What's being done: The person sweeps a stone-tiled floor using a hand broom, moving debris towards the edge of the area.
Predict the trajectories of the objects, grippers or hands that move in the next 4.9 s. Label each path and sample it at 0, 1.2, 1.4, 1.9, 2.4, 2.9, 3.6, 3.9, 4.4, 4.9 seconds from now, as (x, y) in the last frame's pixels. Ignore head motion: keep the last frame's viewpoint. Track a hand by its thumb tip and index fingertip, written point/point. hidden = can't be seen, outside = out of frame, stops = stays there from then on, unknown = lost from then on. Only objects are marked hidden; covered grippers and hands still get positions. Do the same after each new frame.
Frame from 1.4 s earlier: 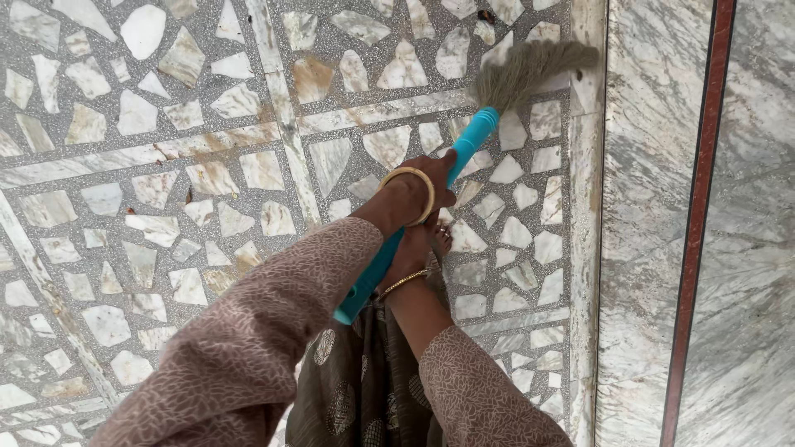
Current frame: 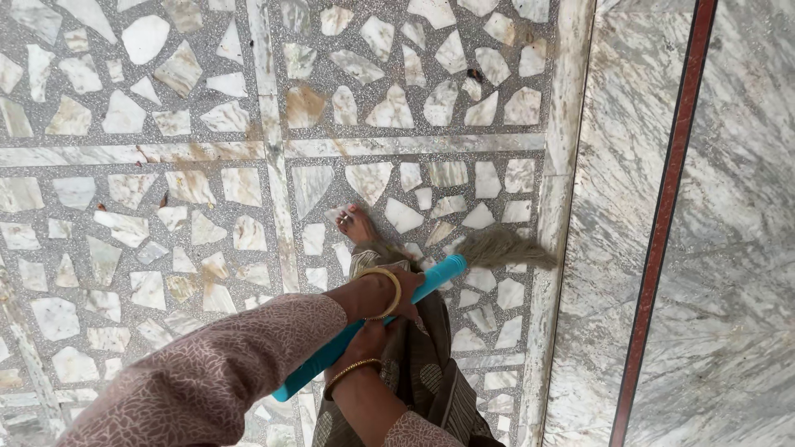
grass broom with turquoise handle: (443, 271) (394, 93) (396, 157) (398, 149) (332, 92) (346, 91) outside (487, 38) outside outside
left hand: (413, 319)/(418, 286) (376, 187)/(369, 139) (373, 228)/(372, 181) (371, 245)/(369, 188) (324, 179)/(311, 135) (342, 172)/(331, 135) (424, 82)/(400, 50) (466, 147)/(452, 99) (466, 78)/(451, 48) (453, 62)/(436, 37)
right hand: (380, 305)/(380, 300) (319, 210)/(349, 181) (314, 238)/(351, 223) (307, 269)/(356, 247) (266, 207)/(307, 187) (283, 191)/(326, 174) (386, 109)/(405, 95) (412, 159)/(420, 145) (422, 78)/(417, 75) (403, 86)/(390, 94)

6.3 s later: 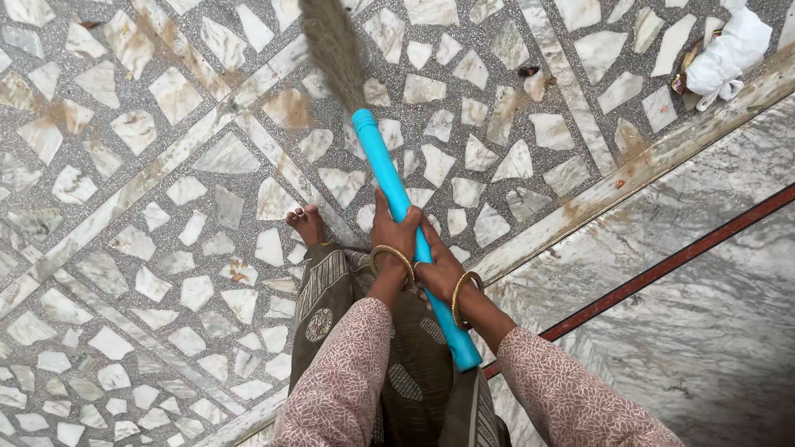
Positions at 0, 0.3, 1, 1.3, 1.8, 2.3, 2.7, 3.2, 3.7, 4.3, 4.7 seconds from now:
grass broom with turquoise handle: (369, 134) (341, 173) (349, 167) (323, 212) (274, 191) (306, 90) (207, 198) (140, 132) (180, 111) (129, 174) (221, 38)
left hand: (413, 213)/(380, 189) (422, 237)/(381, 223) (432, 213)/(392, 214) (390, 231)/(359, 236) (358, 211)/(324, 218) (375, 155)/(338, 145) (280, 205)/(247, 219) (230, 168)/(202, 174) (260, 151)/(233, 155) (201, 188)/(181, 201) (281, 118)/(246, 101)
right hand: (418, 272)/(423, 212) (442, 299)/(431, 235) (470, 275)/(447, 214) (432, 277)/(406, 228) (401, 269)/(375, 215) (388, 224)/(393, 160) (305, 264)/(286, 213) (264, 238)/(246, 174) (272, 214)/(283, 161) (239, 241)/(211, 192) (275, 189)/(305, 136)

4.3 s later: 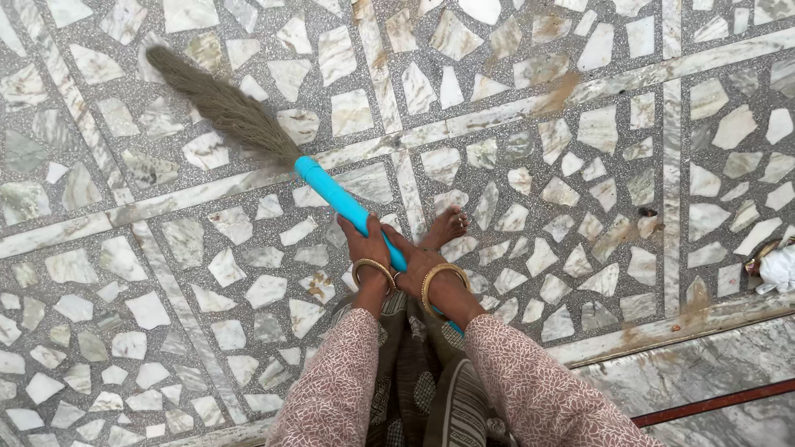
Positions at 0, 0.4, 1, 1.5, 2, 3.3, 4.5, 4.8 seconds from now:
grass broom with turquoise handle: (314, 175) (472, 105) (389, 88) (308, 41) (416, 21) outside outside outside
left hand: (370, 212)/(334, 211) (492, 191)/(457, 158) (436, 159)/(396, 145) (366, 126)/(332, 116) (443, 116)/(405, 96) outside outside outside
right hand: (395, 277)/(384, 222) (466, 252)/(498, 211) (434, 218)/(446, 162) (378, 196)/(387, 143) (414, 178)/(448, 118) (333, 0)/outside outside outside

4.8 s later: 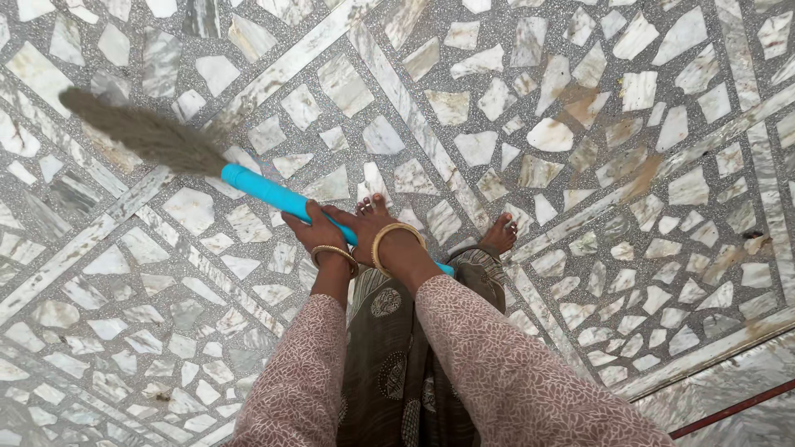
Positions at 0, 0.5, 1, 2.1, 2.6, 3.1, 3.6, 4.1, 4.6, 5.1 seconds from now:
grass broom with turquoise handle: (246, 180) (423, 62) (316, 22) outside outside (563, 229) (557, 194) (530, 266) (536, 264) (601, 243)
left hand: (313, 198)/(285, 204) (461, 152)/(422, 127) (388, 80)/(339, 76) (427, 24)/(380, 1) (498, 39)/outside (508, 195)/(545, 193) unknown
right hand: (339, 253)/(324, 199) (437, 200)/(464, 142) (403, 157)/(399, 91) (426, 87)/(444, 15) (441, 82)/(502, 52) (507, 133)/(500, 187) (573, 173)/(557, 215) (552, 202)/(516, 234) (555, 204)/(522, 238) (609, 197)/(592, 249)

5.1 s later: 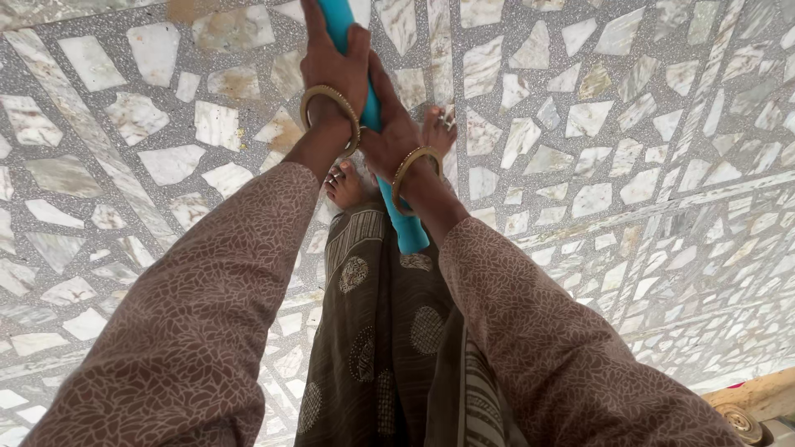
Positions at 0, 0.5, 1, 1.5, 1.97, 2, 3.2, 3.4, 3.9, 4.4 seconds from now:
grass broom with turquoise handle: (334, 12) (337, 30) outside outside outside outside outside outside outside outside
left hand: (357, 34)/(314, 5) outside outside outside outside outside outside outside outside outside
right hand: (338, 124)/(371, 42) (312, 54)/outside outside outside outside outside outside outside outside outside

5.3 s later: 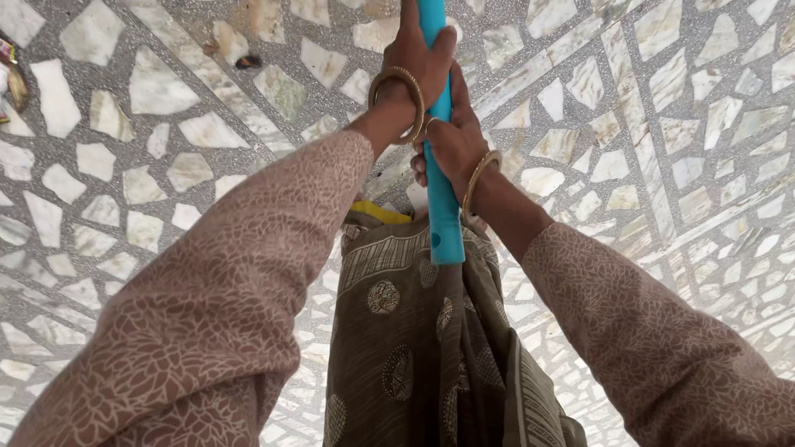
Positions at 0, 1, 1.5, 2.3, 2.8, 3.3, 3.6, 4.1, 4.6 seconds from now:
grass broom with turquoise handle: (431, 12) outside outside outside (355, 7) (445, 73) (457, 147) (432, 155) (411, 155)
left hand: (444, 34)/(406, 1) (337, 28)/(286, 3) (291, 113)/(241, 99) (359, 69)/(311, 50) (372, 134)/(334, 99) (414, 181)/(390, 121) (407, 232)/(395, 175) (380, 244)/(369, 188) (361, 242)/(356, 182)
right hand: (426, 134)/(451, 61) (336, 137)/(349, 54) (310, 232)/(315, 134) (356, 174)/(369, 87) (351, 219)/(382, 153) (358, 237)/(406, 206) (359, 276)/(401, 252) (323, 286)/(356, 259) (295, 279)/(336, 251)

